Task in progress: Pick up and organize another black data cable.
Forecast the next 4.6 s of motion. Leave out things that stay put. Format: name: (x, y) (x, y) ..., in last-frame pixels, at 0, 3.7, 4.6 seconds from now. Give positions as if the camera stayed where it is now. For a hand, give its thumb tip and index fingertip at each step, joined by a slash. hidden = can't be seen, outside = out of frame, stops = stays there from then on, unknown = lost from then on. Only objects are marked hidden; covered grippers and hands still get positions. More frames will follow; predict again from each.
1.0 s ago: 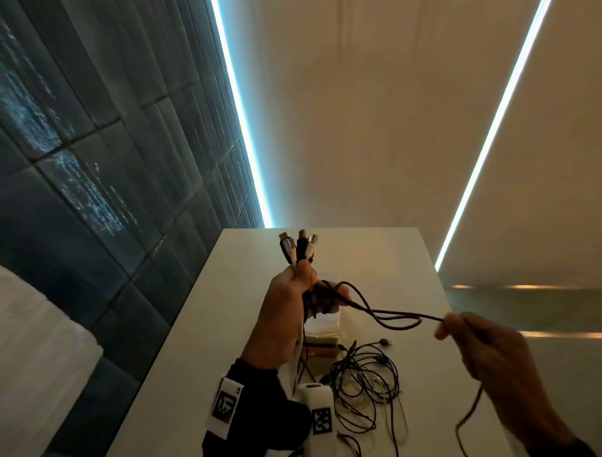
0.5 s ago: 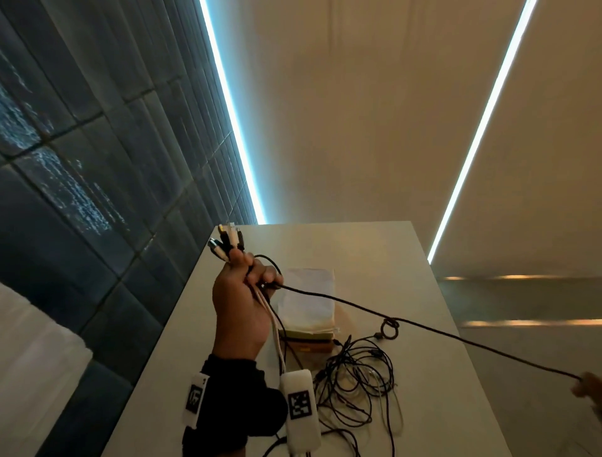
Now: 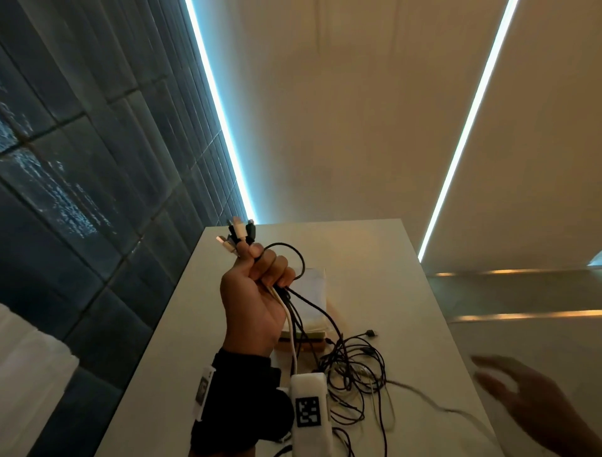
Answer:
bundle of black and white data cables: hidden (252, 234) (239, 239)

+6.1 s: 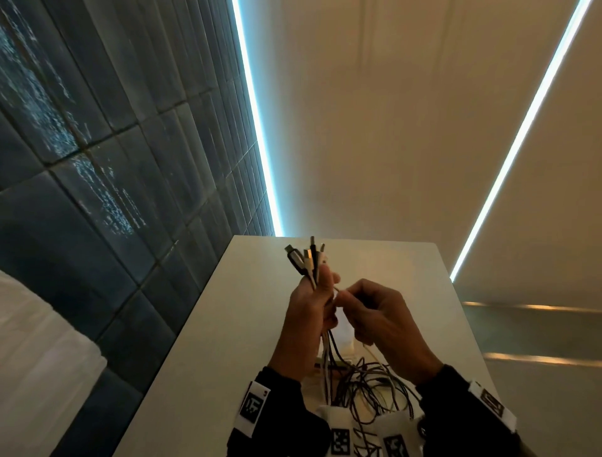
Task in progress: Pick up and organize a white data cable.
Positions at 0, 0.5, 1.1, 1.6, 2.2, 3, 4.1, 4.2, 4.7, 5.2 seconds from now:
bundle of black and white data cables: (310, 264) (272, 250) (286, 268) (267, 248) (292, 272) (268, 253) (250, 256) (246, 258) (248, 273) (244, 256)
white data cable: (365, 347) (327, 327) (321, 284) (324, 332) (327, 288) (325, 340) (306, 322) (302, 326) (304, 284) (301, 306)
left hand: (325, 266)/(339, 283) (274, 248)/(288, 269) (298, 273)/(308, 286) (274, 252)/(279, 270) (302, 278)/(308, 290) (278, 261)/(283, 281) (261, 261)/(266, 279) (257, 264)/(263, 283) (261, 279)/(266, 292) (254, 263)/(260, 281)
right hand: (343, 294)/(340, 308) (344, 341)/(348, 362) (338, 300)/(336, 309) (352, 364)/(356, 379) (348, 297)/(343, 303) (356, 379)/(360, 396) (331, 348)/(334, 369) (326, 352)/(332, 374) (331, 304)/(325, 311) (327, 334)/(322, 354)

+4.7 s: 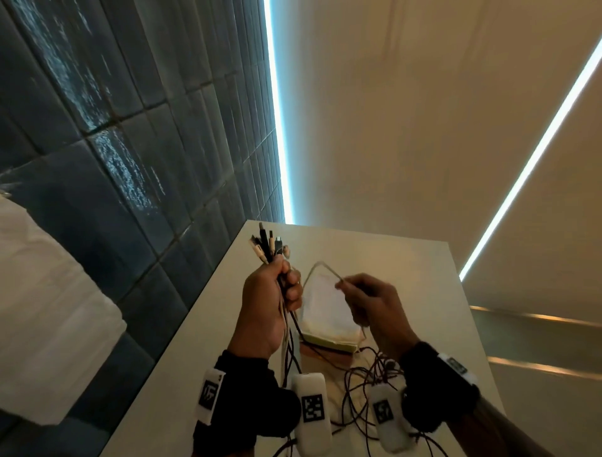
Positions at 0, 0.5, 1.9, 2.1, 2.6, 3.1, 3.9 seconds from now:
bundle of black and white data cables: (269, 250) (270, 231) (271, 224) (263, 219) (267, 240) (303, 237) (251, 240)
white data cable: (321, 265) (319, 284) (317, 278) (307, 279) (330, 279) (348, 275) (314, 296)
left hand: (281, 257)/(286, 268) (278, 238)/(284, 255) (279, 232)/(284, 246) (270, 227)/(276, 242) (279, 246)/(286, 258) (308, 245)/(317, 263) (264, 241)/(273, 255)
right hand: (345, 287)/(339, 293) (340, 313)/(333, 333) (342, 329)/(341, 343) (340, 350)/(340, 363) (340, 278)/(335, 284) (331, 286)/(338, 309) (357, 302)/(359, 318)

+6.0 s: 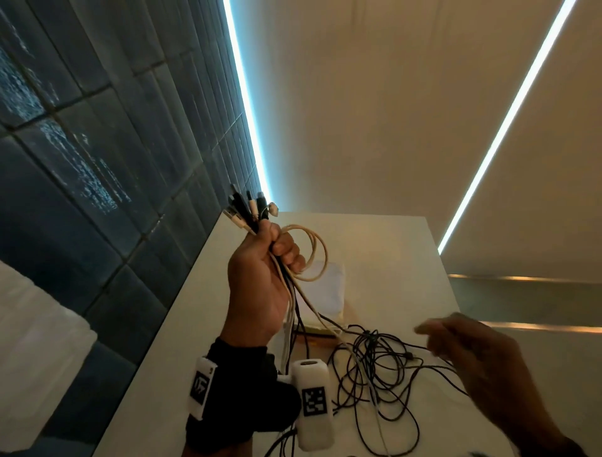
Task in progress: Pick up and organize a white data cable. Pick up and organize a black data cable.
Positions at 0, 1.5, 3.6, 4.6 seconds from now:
bundle of black and white data cables: hidden (267, 214) (225, 218) (292, 239)
white data cable: hidden (325, 298) (308, 323) hidden
thin black data cable: (379, 366) (379, 366) (379, 366) (370, 342)

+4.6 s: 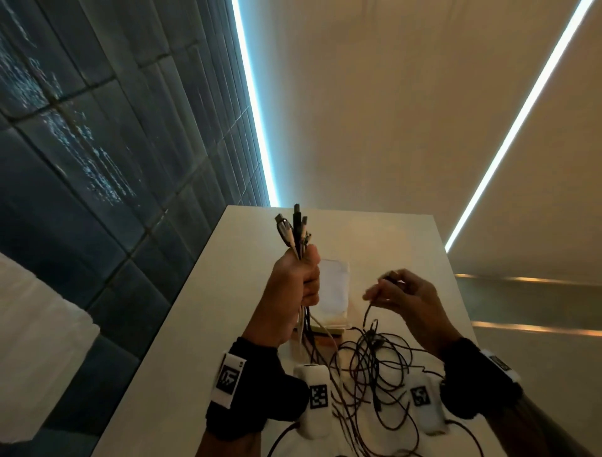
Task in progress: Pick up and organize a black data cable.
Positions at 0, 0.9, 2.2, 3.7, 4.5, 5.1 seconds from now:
bundle of black and white data cables: (296, 237) (274, 229) (240, 221) (245, 229) (258, 249) (238, 235)
thin black data cable: (374, 344) (318, 297) (298, 302) (299, 295) (310, 294) (303, 286)
left hand: (318, 246)/(309, 265) (283, 239)/(299, 259) (253, 229)/(267, 247) (255, 236)/(267, 253) (270, 254)/(283, 271) (250, 242)/(265, 259)
right hand: (382, 285)/(378, 286) (331, 303)/(326, 314) (315, 308)/(321, 331) (318, 319)/(323, 339) (326, 286)/(326, 295) (319, 325)/(327, 348)

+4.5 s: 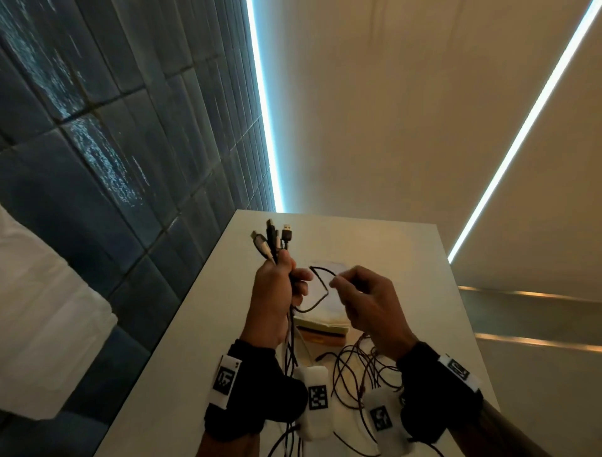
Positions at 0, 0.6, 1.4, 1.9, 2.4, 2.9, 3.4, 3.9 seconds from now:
bundle of black and white data cables: (274, 244) (258, 228) (276, 242) (264, 232) (215, 228) (274, 234) (251, 229) (235, 237)
thin black data cable: (322, 285) (316, 276) (320, 284) (319, 282) (290, 285) (314, 257) (309, 277) (295, 286)
left hand: (284, 249)/(296, 265) (268, 235)/(282, 250) (288, 247)/(301, 259) (273, 239)/(287, 252) (229, 227)/(242, 241) (284, 239)/(301, 250) (267, 234)/(279, 244) (250, 237)/(261, 253)
right hand: (335, 280)/(335, 289) (328, 316)/(335, 338) (330, 272)/(330, 284) (325, 306)/(332, 330) (354, 318)/(351, 330) (308, 284)/(309, 290) (336, 306)/(338, 324) (362, 314)/(359, 326)

